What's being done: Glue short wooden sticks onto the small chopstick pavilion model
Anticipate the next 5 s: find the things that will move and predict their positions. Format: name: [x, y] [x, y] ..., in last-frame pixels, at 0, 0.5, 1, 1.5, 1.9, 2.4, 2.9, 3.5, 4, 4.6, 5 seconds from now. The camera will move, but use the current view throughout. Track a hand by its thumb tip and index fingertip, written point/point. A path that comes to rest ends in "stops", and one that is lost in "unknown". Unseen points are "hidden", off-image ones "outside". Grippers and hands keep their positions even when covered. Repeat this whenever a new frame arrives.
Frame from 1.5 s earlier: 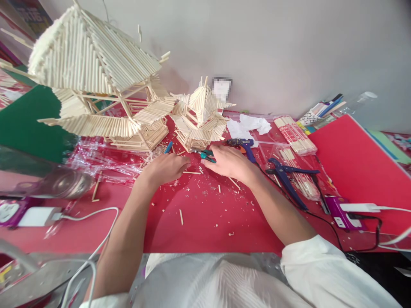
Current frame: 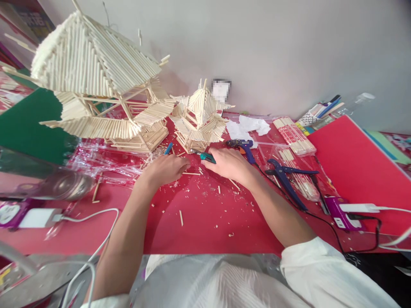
left hand: [184, 166]/[184, 169] [179, 157]/[186, 150] [179, 157]/[188, 148] [178, 157]/[187, 148] [177, 157]/[188, 147] [178, 157]/[188, 148] [177, 157]/[187, 148] [178, 157]/[187, 148] [178, 157]/[187, 148] [181, 152]/[185, 147] [185, 150]/[185, 146]

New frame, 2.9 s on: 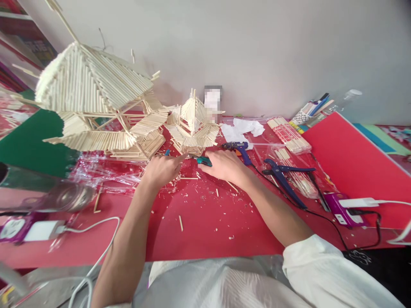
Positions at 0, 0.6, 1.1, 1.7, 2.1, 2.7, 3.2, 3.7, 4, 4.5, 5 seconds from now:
teal-handled pliers: [203, 160] [203, 160] [203, 161] [203, 160] [203, 159] [209, 175] [218, 172] [218, 173] [219, 174] [230, 171] [258, 156]
left hand: [175, 163]/[184, 154] [175, 163]/[184, 154] [175, 163]/[184, 154] [179, 158]/[182, 153] [182, 156]/[182, 152] [181, 156]/[181, 151] [183, 161]/[185, 156] [189, 173]/[200, 171] [192, 173]/[199, 173] [179, 168]/[179, 170] [176, 167]/[167, 174]
right hand: [200, 164]/[206, 158] [200, 165]/[207, 160] [200, 165]/[207, 160] [200, 164]/[206, 158] [200, 164]/[206, 158] [209, 181]/[209, 170] [220, 178]/[221, 167] [220, 180]/[220, 169] [218, 182]/[220, 170] [231, 177]/[232, 166] [255, 161]/[261, 153]

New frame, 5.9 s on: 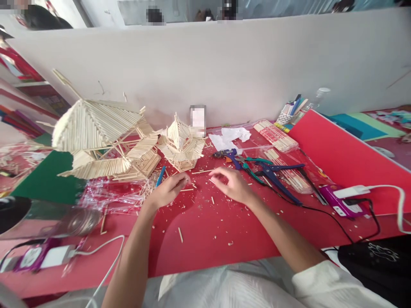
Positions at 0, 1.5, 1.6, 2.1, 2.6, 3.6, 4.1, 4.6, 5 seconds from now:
short wooden stick: [188, 181] [194, 182] [194, 182] [198, 182] [204, 180] [203, 183] [196, 179] [192, 176] [193, 177]
left hand: [186, 181]/[189, 186] [196, 183]/[194, 183] [197, 183]/[195, 184] [201, 184]/[200, 182] [205, 184]/[206, 183] [202, 184]/[203, 187] [194, 186]/[198, 184] [197, 181]/[193, 177] [198, 180]/[195, 184]
right hand: [214, 177]/[212, 176] [217, 182]/[217, 183] [217, 183]/[217, 184] [213, 186]/[213, 186] [206, 181]/[209, 183] [203, 183]/[207, 186] [217, 172]/[219, 175] [227, 158]/[237, 158] [233, 151]/[237, 153]

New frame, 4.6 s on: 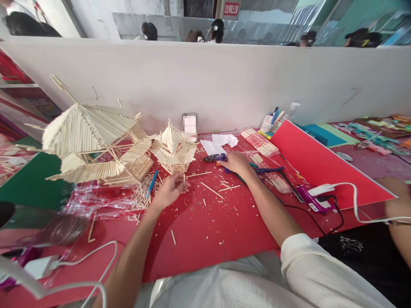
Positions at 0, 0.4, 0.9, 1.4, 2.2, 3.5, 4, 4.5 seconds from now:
blue hot glue gun: [218, 157] [220, 152] [227, 138] [234, 136] [248, 132] [211, 172] stops
crumpled white tissue: [219, 143] [219, 143] [220, 141] [223, 145] [228, 150] [227, 141] stops
left hand: [189, 183]/[186, 180] [190, 182]/[187, 186] [191, 183]/[188, 189] [191, 185]/[189, 189] [193, 186]/[190, 191] [188, 183]/[184, 183] stops
right hand: [218, 161]/[226, 161] [222, 156]/[226, 157] [229, 144]/[230, 146] unknown

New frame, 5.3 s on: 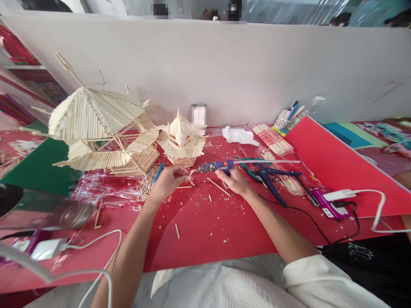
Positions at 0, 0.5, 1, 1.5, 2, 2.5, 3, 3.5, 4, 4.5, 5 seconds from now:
blue hot glue gun: [220, 167] [221, 163] [223, 173] [217, 183] [215, 184] [215, 185] [214, 185] [217, 182] [236, 169] [234, 151] [230, 148]
short wooden stick: [191, 173] [190, 172] [188, 171] [187, 171] [186, 171] [187, 171] [186, 171] [185, 169] [183, 169] [180, 171] [180, 171]
left hand: [194, 177]/[188, 176] [195, 178]/[187, 175] [192, 177]/[184, 169] [190, 177]/[182, 167] [191, 176]/[182, 167] [191, 174]/[181, 167] [191, 174]/[181, 166] [189, 173]/[180, 166] [189, 174]/[178, 166] [184, 173]/[174, 167] [186, 174]/[175, 168]
right hand: [216, 170]/[222, 180] [217, 169]/[220, 177] [217, 180]/[220, 183] [211, 189]/[221, 189] [209, 189]/[219, 189] [208, 189]/[219, 189] [207, 189]/[219, 189] [208, 187]/[220, 187] [230, 184]/[229, 183] [241, 162]/[246, 160] [234, 158]/[239, 154]

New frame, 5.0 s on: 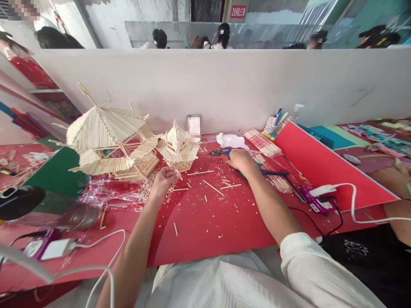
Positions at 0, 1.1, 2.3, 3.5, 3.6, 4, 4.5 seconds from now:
left hand: [182, 176]/[173, 171] [188, 174]/[179, 171] [174, 172]/[173, 177] stops
right hand: [227, 161]/[231, 158] [188, 175]/[187, 174] [186, 170]/[184, 171] [184, 167]/[182, 166] stops

